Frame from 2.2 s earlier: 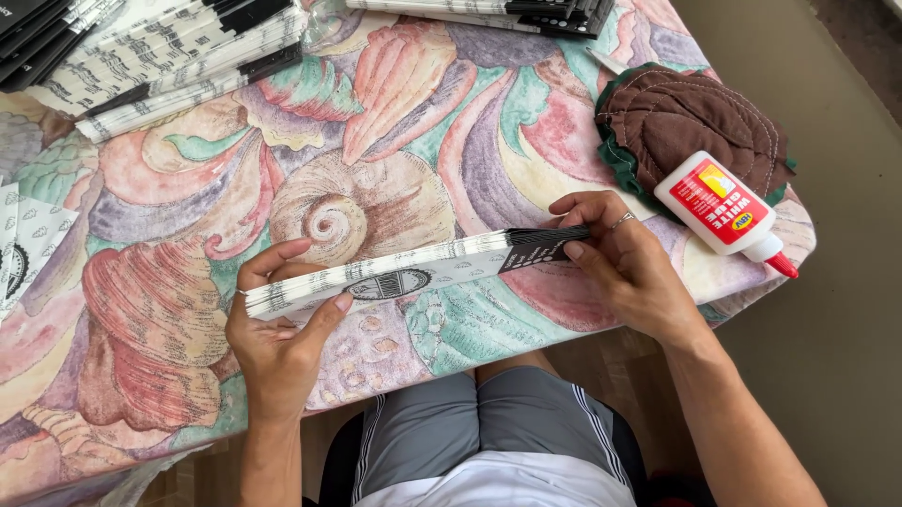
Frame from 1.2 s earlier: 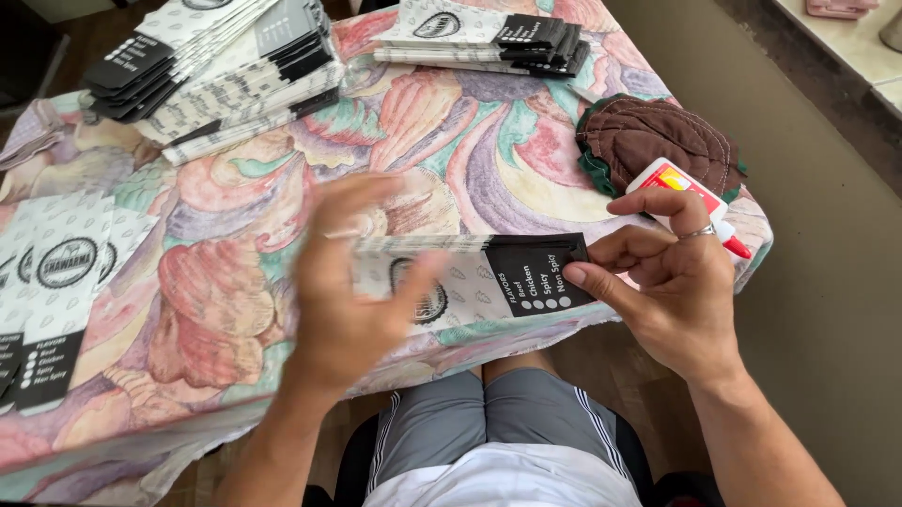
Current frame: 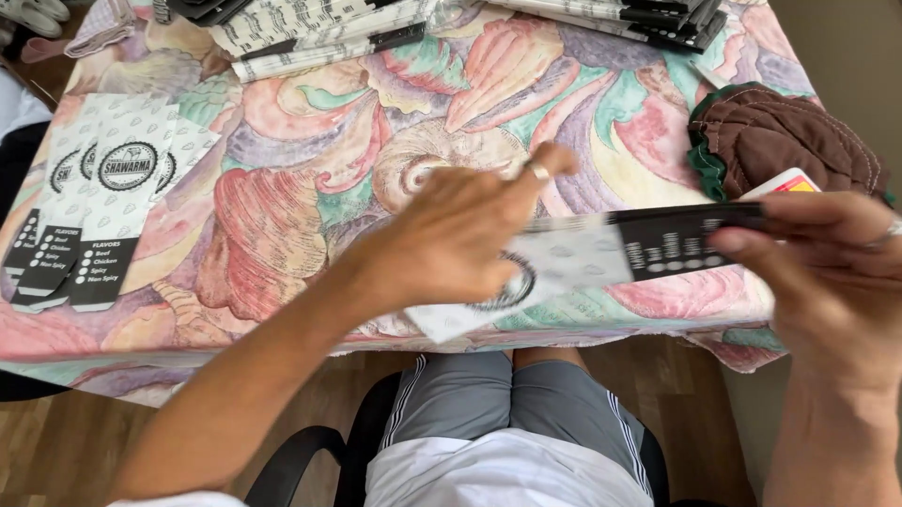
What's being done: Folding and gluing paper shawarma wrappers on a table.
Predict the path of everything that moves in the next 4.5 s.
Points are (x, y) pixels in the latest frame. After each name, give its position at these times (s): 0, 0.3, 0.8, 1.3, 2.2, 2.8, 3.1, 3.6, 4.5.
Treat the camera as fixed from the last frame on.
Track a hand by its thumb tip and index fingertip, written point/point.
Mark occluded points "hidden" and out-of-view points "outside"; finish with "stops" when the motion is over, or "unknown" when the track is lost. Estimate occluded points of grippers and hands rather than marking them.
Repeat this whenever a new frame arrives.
stack of folded shawarma wrappers: (571, 261) (548, 230) (542, 236) (536, 261) (590, 493) (580, 345) (506, 156) (493, 165) (424, 176)
left hand: (483, 240)/(559, 185) (423, 219)/(402, 155) (474, 244)/(452, 198) (461, 268)/(429, 204) (628, 474)/(590, 470) (526, 447)/(522, 284) (358, 182)/(322, 127) (416, 183)/(406, 147) (624, 137)/(593, 129)
right hand: (722, 240)/(773, 207) (678, 261)/(689, 236) (666, 260)/(695, 199) (705, 271)/(714, 253) (636, 479)/(674, 412) (709, 314)/(700, 260) (684, 157)/(696, 134) (589, 170)/(595, 133) (610, 209)/(643, 167)

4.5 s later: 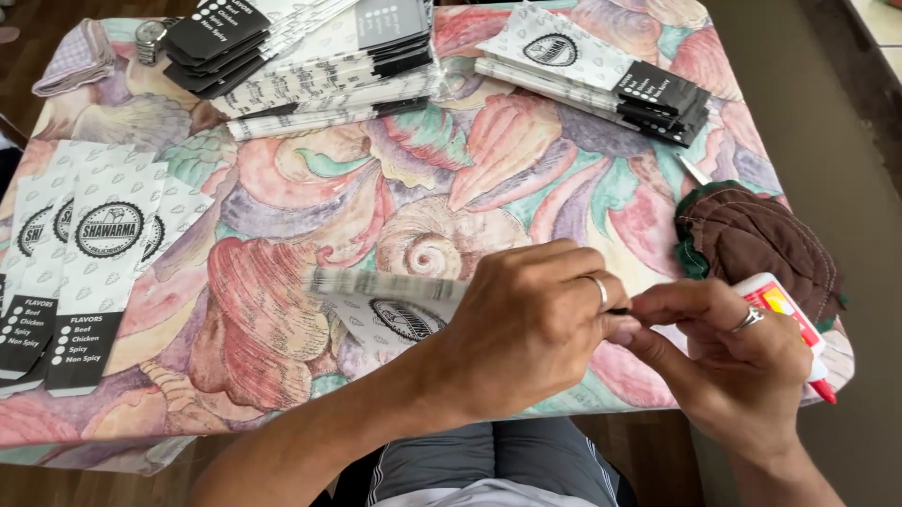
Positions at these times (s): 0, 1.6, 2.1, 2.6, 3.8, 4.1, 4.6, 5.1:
stack of folded shawarma wrappers: (444, 310) (502, 260) hidden hidden hidden hidden hidden hidden
black and white shawarma wrapper: (101, 265) (101, 265) (111, 258) (205, 264) (537, 263) (539, 274) stops
black and white shawarma wrapper: hidden hidden hidden (129, 251) (447, 268) stops
left hand: (643, 318)/(615, 307) (425, 267)/(424, 237) (105, 273)/(92, 242) (154, 276)/(92, 255) (538, 410)/(533, 384) (551, 413)/(544, 403) (547, 390)/(546, 388) (525, 389)/(546, 385)
right hand: (617, 346)/(649, 315) (603, 262)/(607, 247) unknown

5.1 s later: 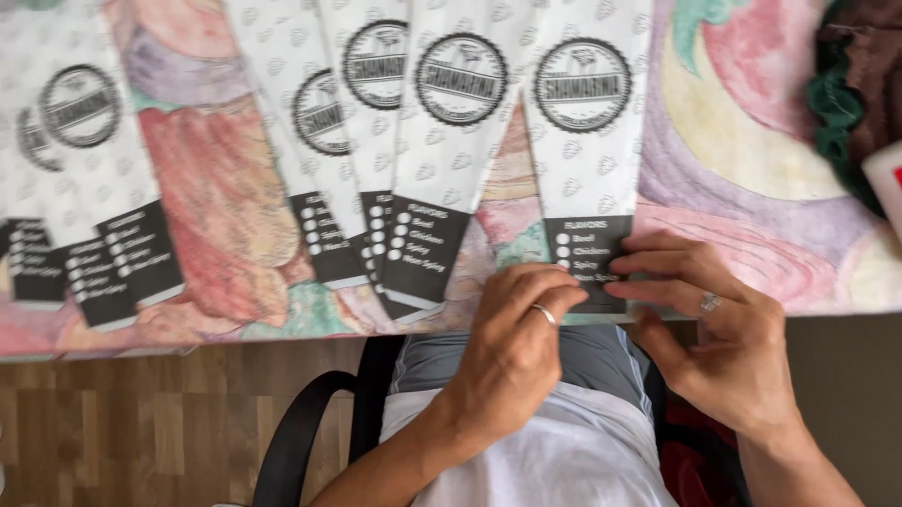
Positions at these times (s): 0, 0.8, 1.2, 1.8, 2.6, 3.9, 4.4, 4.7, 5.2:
black and white shawarma wrapper: (582, 134) (734, 115) (734, 115) (734, 115) (767, 119) stops
black and white shawarma wrapper: (448, 134) (578, 133) (586, 136) (588, 134) (651, 125) (656, 138) stops
black and white shawarma wrapper: (374, 120) (374, 120) (374, 120) (374, 120) (374, 120) (510, 129) (539, 131) (550, 136) (551, 137)
left hand: (553, 297)/(581, 293) (574, 273)/(628, 234) (581, 325)/(579, 312) (590, 300)/(588, 285) (635, 296)/(678, 236) (537, 297)/(563, 248) (555, 327)/(558, 303) (552, 323)/(547, 312) (549, 299)/(553, 289)
right hand: (633, 302)/(610, 289) (744, 287)/(709, 272) (601, 333)/(610, 312) (610, 309)/(620, 303) (748, 301)/(751, 282) (662, 305)/(661, 297) (566, 327)/(563, 308) (575, 326)/(576, 315) (567, 306)/(574, 298)

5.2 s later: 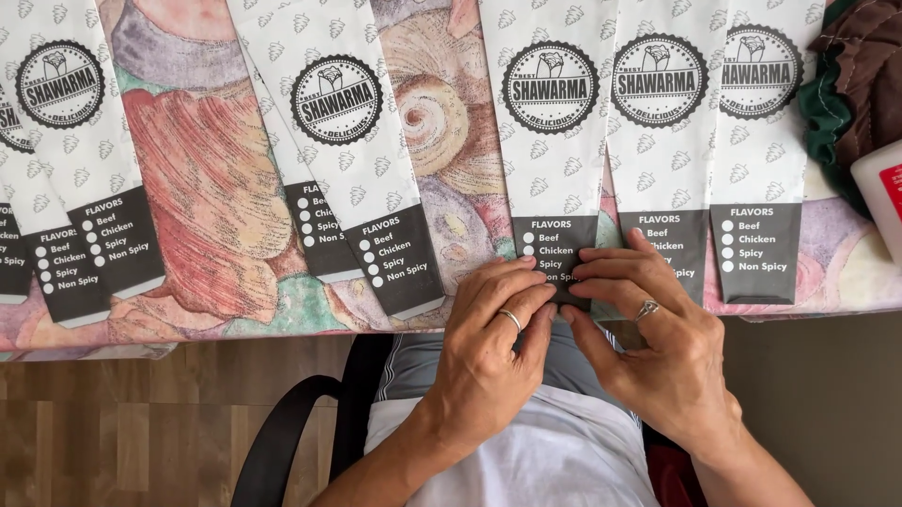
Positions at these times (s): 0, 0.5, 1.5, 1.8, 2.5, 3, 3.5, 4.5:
black and white shawarma wrapper: (551, 137) (557, 133) (582, 134) stops
black and white shawarma wrapper: (355, 146) (355, 146) (354, 147) (490, 138) (487, 133) (486, 143) (487, 142) (503, 142)
black and white shawarma wrapper: (292, 163) (292, 163) (292, 163) (292, 163) (331, 140) (335, 139) (335, 139) (416, 146)
left hand: (548, 297)/(553, 287) (535, 298)/(571, 271) (431, 278)/(444, 227) (511, 280)/(541, 230) (408, 291)/(421, 259) (492, 324)/(489, 312) (487, 302)/(491, 297) (433, 296)/(447, 259)
right hand: (567, 304)/(574, 296) (667, 293)/(655, 281) (755, 296)/(758, 266) (670, 308)/(672, 282) (522, 323)/(518, 302) (523, 328)/(523, 317) (513, 310)/(520, 306) (529, 313)/(507, 296)

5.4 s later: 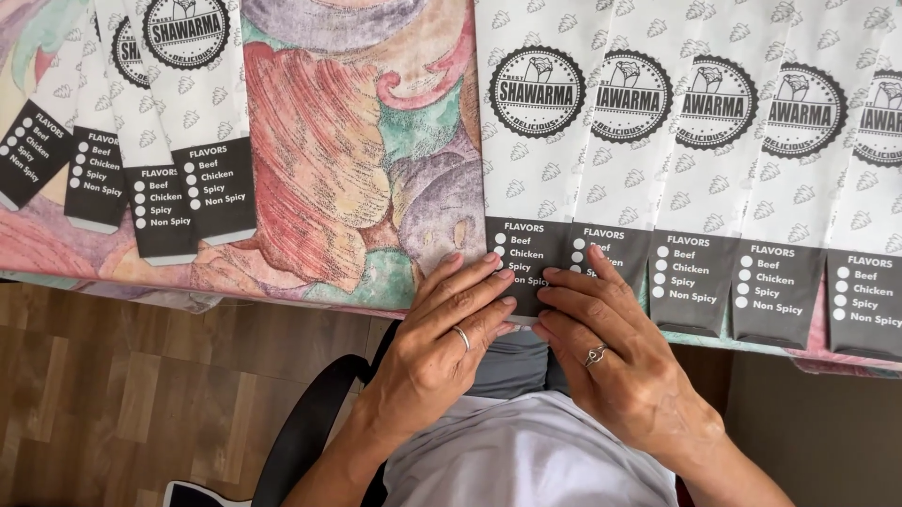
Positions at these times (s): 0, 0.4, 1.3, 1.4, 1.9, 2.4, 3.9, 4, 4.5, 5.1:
black and white shawarma wrapper: (197, 77) (197, 77) (197, 77) (197, 77) (191, 80) (453, 118) (460, 136) (459, 137) (462, 137) (469, 138)
black and white shawarma wrapper: (141, 110) (141, 110) (141, 110) (141, 110) (141, 110) (141, 110) (141, 110) (141, 110) (187, 102) (370, 133)
left hand: (510, 321)/(516, 301) (511, 322)/(514, 310) (514, 304)/(513, 287) (491, 297)/(509, 287) (284, 236)/(257, 168) (460, 288)/(459, 233) (429, 294)/(426, 285) (413, 292)/(427, 284) (259, 241)/(230, 194) (368, 283)/(360, 245)
right hand: (541, 332)/(541, 320) (537, 328)/(540, 320) (540, 311)/(544, 314) (547, 307)/(544, 314) (547, 319)/(526, 305) (541, 324)/(522, 297) (463, 300)/(462, 301) (464, 300)/(463, 303) (470, 308)/(449, 299) (465, 316)/(450, 296)

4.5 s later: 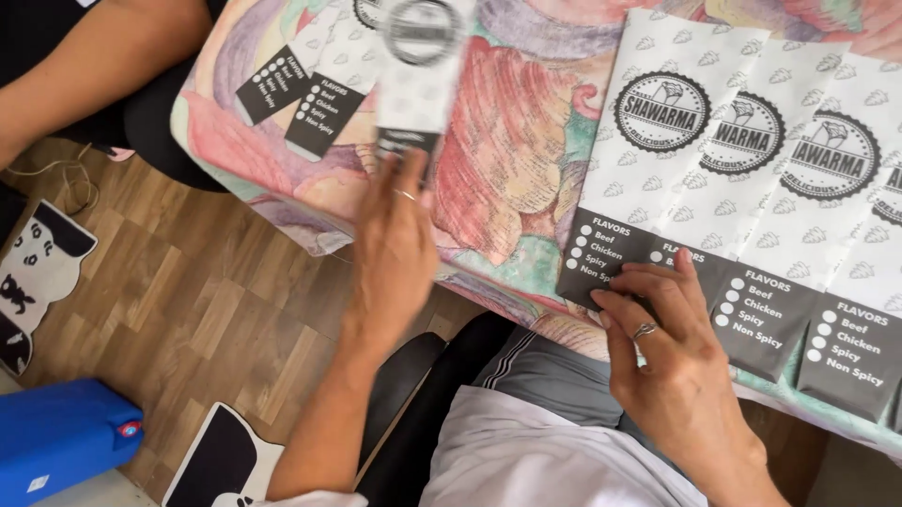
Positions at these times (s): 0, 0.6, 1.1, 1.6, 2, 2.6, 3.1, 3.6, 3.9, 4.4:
black and white shawarma wrapper: (417, 70) (578, 128) (570, 128) (566, 130) (568, 129) (568, 136) (573, 137) (567, 131) stops
black and white shawarma wrapper: (352, 49) (352, 49) (352, 49) (352, 49) (352, 49) (399, 64) (509, 111) (497, 107) stops
left hand: (431, 199)/(424, 153) (529, 259)/(540, 222) (500, 274)/(503, 263) (505, 258)/(504, 260) (503, 253)/(511, 247) (414, 187)/(399, 137) (451, 225)/(470, 185) (437, 245)/(439, 233) (445, 248)/(446, 236) (442, 229)/(444, 225)
right hand: (613, 311)/(598, 296) (608, 316)/(599, 293) (541, 304)/(551, 290) (535, 275)/(533, 284) (544, 272)/(538, 275) (542, 280)/(531, 264) (544, 282)/(533, 259) (449, 262)/(461, 248) (458, 260)/(462, 248) (475, 242)/(472, 244)

